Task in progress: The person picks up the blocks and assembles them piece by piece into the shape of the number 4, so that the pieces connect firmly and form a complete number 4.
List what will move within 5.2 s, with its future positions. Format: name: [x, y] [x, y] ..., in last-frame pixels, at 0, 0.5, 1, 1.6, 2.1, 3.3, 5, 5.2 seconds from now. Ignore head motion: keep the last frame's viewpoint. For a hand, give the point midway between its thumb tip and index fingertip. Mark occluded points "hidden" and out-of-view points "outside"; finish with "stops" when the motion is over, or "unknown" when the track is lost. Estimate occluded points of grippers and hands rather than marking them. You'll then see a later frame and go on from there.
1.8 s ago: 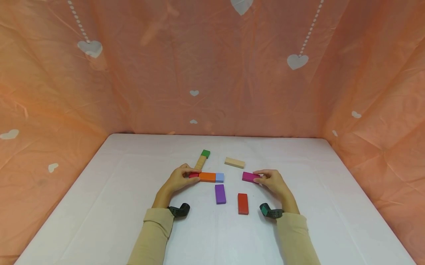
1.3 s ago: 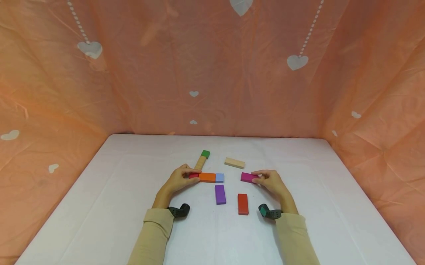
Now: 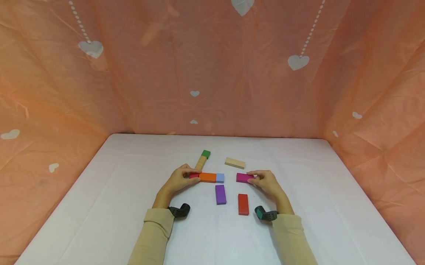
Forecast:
magenta rectangular block: [245, 178] [243, 178] [242, 178] [240, 178] [239, 178] [236, 178] hidden [233, 178]
right hand: [246, 177] [243, 178] [242, 178] [239, 178] stops

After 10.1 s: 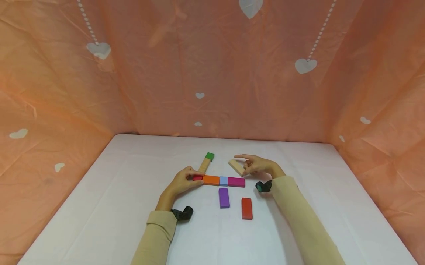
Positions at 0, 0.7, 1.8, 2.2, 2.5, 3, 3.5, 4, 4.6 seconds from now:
plain wooden block: [237, 167] [237, 167] [234, 167] [233, 166] [231, 166] [230, 166] [227, 166] stops
right hand: [236, 166] [235, 167] [234, 166] [232, 166] [231, 166] [230, 166] [226, 166] stops

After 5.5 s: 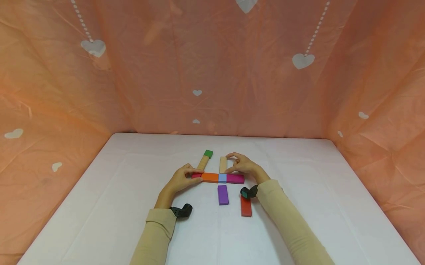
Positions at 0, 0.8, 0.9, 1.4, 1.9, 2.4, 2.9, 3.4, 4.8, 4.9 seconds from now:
right hand: [223, 165] [224, 163] [224, 163] [223, 175] [222, 182] [222, 190] [223, 192] stops

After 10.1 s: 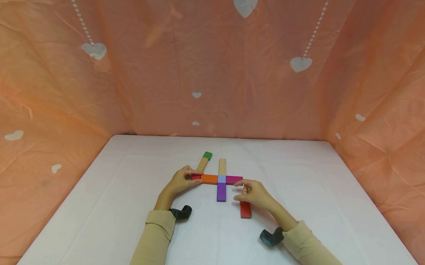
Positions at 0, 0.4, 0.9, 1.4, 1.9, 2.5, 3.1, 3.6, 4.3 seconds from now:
red rectangular block: [246, 208] [246, 208] [246, 208] [246, 208] [245, 208] [245, 208] [243, 208] [241, 208] [237, 210]
right hand: [232, 193] [233, 197] [237, 201] [241, 207] [244, 208] [244, 208] [241, 208] [240, 209] [235, 210]

